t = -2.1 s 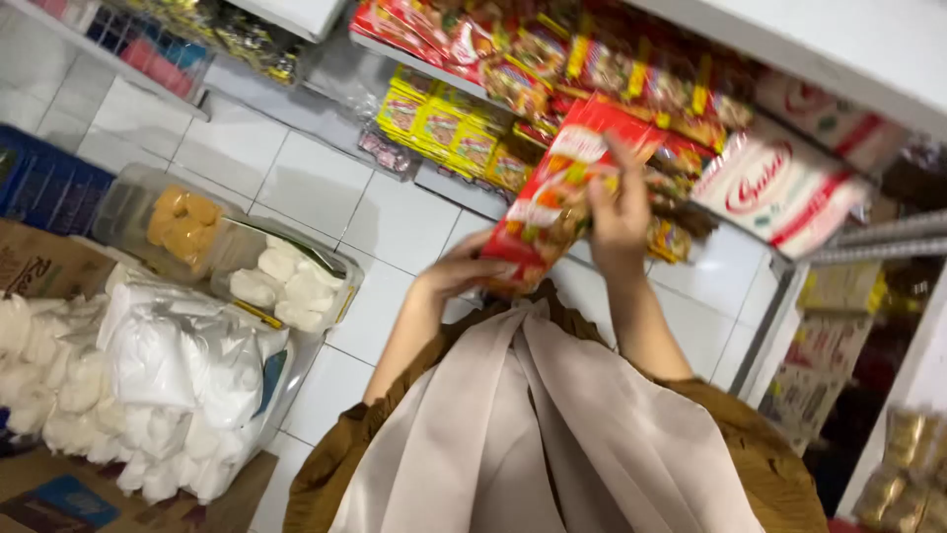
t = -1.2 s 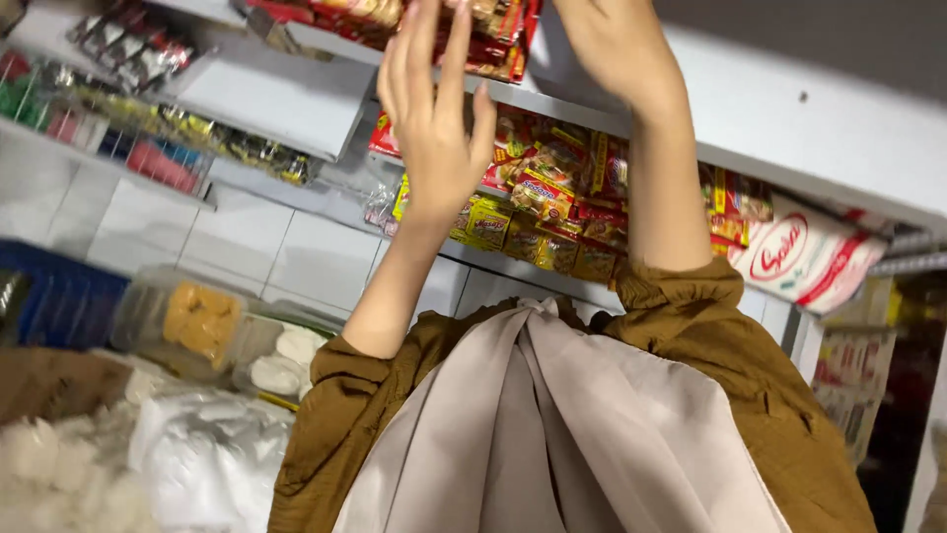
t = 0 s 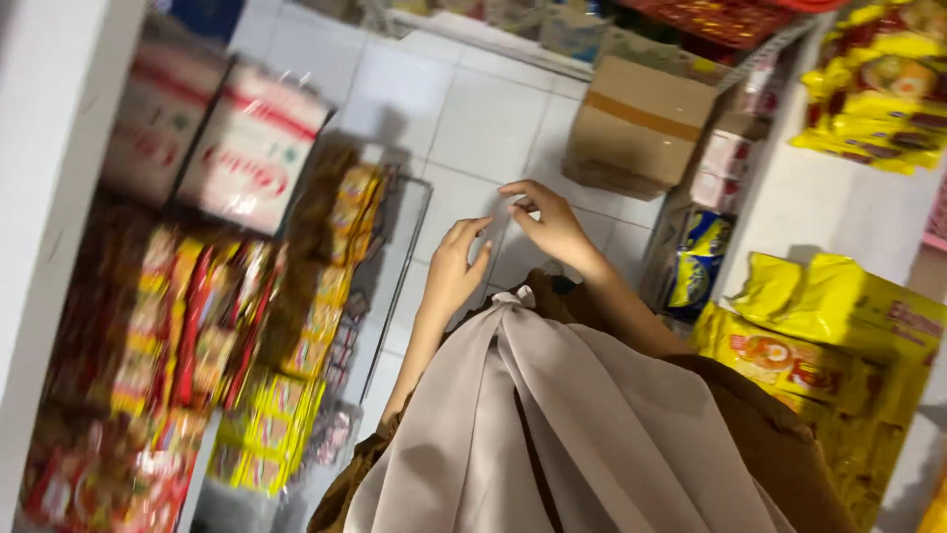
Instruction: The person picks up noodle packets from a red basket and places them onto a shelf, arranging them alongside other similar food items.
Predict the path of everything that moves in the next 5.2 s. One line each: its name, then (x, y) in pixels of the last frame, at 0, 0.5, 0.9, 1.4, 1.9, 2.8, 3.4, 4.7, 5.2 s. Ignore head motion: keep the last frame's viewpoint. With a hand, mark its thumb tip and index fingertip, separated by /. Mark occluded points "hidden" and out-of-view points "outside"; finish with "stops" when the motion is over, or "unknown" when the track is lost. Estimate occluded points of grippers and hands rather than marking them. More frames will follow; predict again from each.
red and yellow Sedaap sachet strip: hidden hidden outside outside outside (283, 287) outside outside outside
left hand: (488, 247)/(489, 221) (640, 104)/(653, 85) (711, 8)/outside outside outside (268, 304)/(233, 301) outside outside (215, 310)/(195, 284)
right hand: (512, 211)/(505, 193) (682, 104)/(686, 86) outside outside outside (372, 285)/(334, 251) (145, 404)/(89, 424) (78, 443)/(15, 444) (309, 261)/(283, 245)

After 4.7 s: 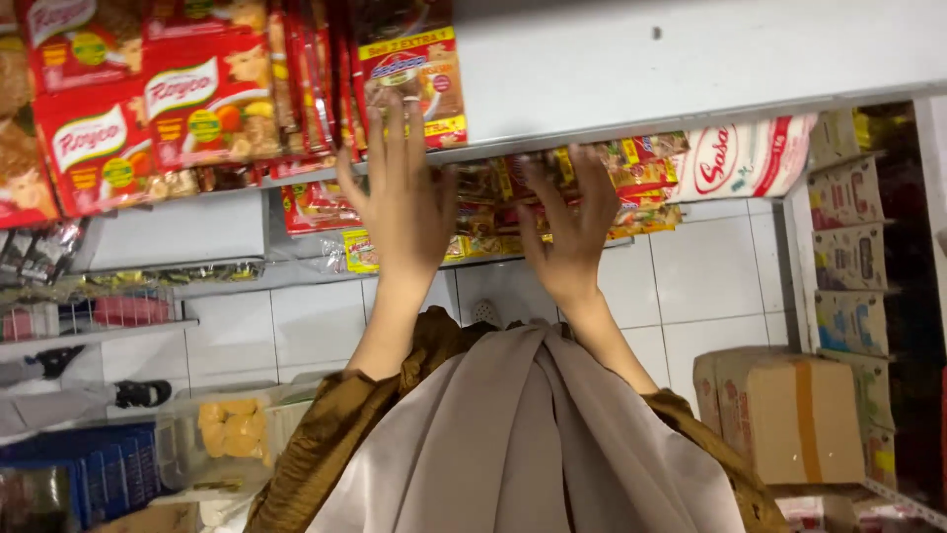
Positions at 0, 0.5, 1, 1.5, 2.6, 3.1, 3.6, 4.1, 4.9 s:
red and yellow Sedaap sachet strip: hidden hidden hidden hidden outside outside outside (732, 375) (653, 159)
left hand: (452, 168)/(411, 108) (748, 300)/(777, 277) outside outside outside outside outside (717, 368)/(730, 351) (617, 310)/(570, 263)
right hand: (527, 209)/(537, 173) (771, 326)/(796, 308) outside outside outside outside outside (798, 435)/(805, 383) (716, 177)/(764, 120)

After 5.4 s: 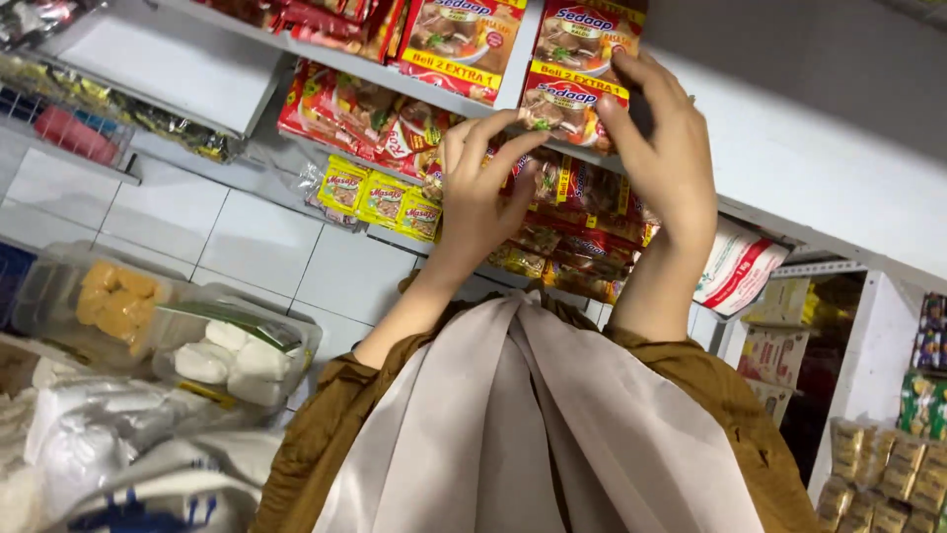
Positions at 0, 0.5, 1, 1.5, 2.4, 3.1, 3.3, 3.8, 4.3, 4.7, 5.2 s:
red and yellow Sedaap sachet strip: (584, 52) (557, 1) (562, 31) stops
left hand: (528, 166)/(539, 131) (512, 126)/(533, 94) (503, 157)/(519, 136) (632, 436)/(664, 443) outside outside outside outside outside outside outside
right hand: (599, 103)/(623, 55) (552, 85)/(571, 46) (605, 251)/(616, 236) outside outside outside outside outside outside outside outside

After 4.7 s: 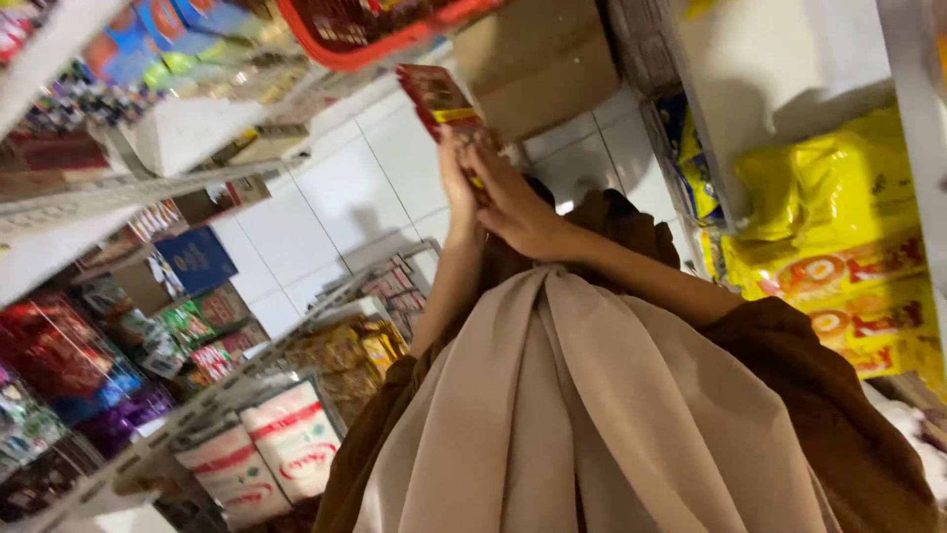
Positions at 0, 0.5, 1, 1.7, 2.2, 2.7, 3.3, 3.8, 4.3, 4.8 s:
red and yellow Sedaap sachet strip: (456, 130) (493, 227) (479, 243) (459, 385) outside outside outside outside outside hidden
left hand: (441, 129)/(469, 127) (456, 217)/(485, 191) (434, 228)/(472, 197) (434, 398)/(441, 365) outside outside outside outside outside (438, 492)/(402, 481)
right hand: (480, 210)/(477, 141) (517, 225)/(506, 178) (559, 240)/(535, 254) (503, 404)/(480, 372) outside outside outside outside outside (444, 494)/(418, 471)

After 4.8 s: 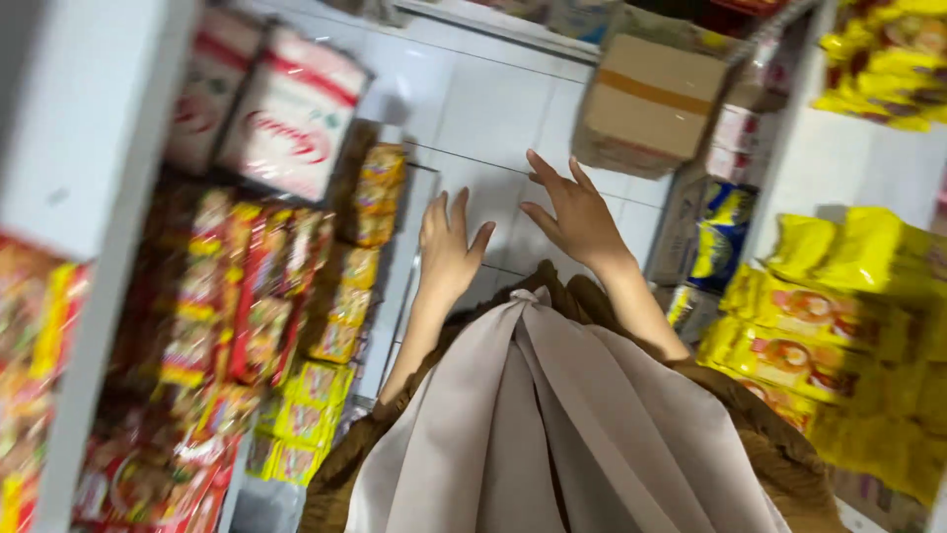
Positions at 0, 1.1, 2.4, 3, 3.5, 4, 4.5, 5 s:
red and yellow Sedaap sachet strip: hidden outside outside outside (325, 229) (23, 485) outside outside
left hand: (489, 224)/(460, 185) outside outside (579, 18)/outside (331, 251)/(285, 236) outside (80, 521)/outside (128, 463)/(44, 484)
right hand: (524, 208)/(533, 155) outside outside (642, 46)/(631, 6) (406, 260)/(373, 212) (169, 496)/(88, 506) (53, 481)/outside (292, 334)/(251, 310)

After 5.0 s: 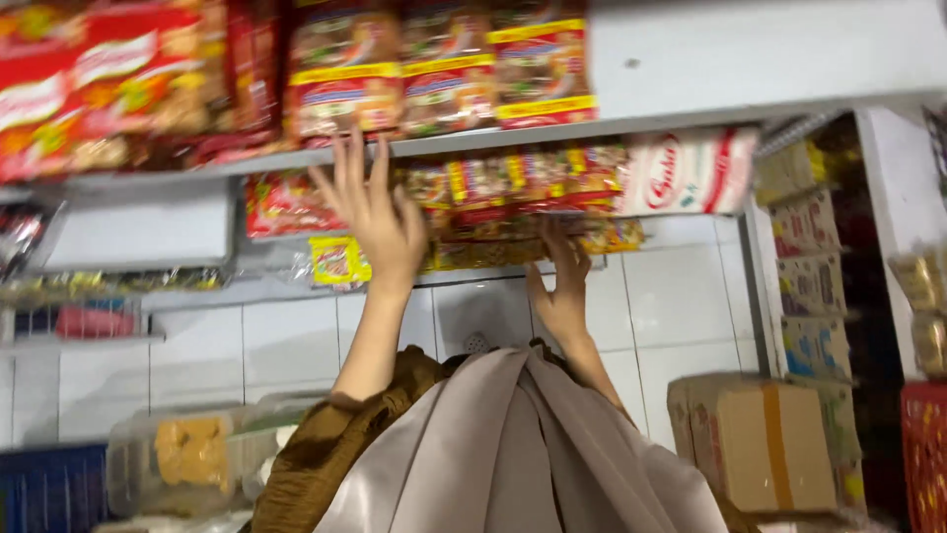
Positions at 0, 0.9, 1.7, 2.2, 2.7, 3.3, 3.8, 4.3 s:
red and yellow Sedaap sachet strip: hidden hidden outside outside outside outside outside (756, 309)
left hand: (405, 190)/(392, 145) (889, 488)/(918, 492) outside outside outside outside (910, 394)/(945, 422) (708, 320)/(766, 325)
right hand: (532, 265)/(547, 227) (918, 531)/outside outside outside outside outside (938, 476)/outside (736, 412)/(765, 373)

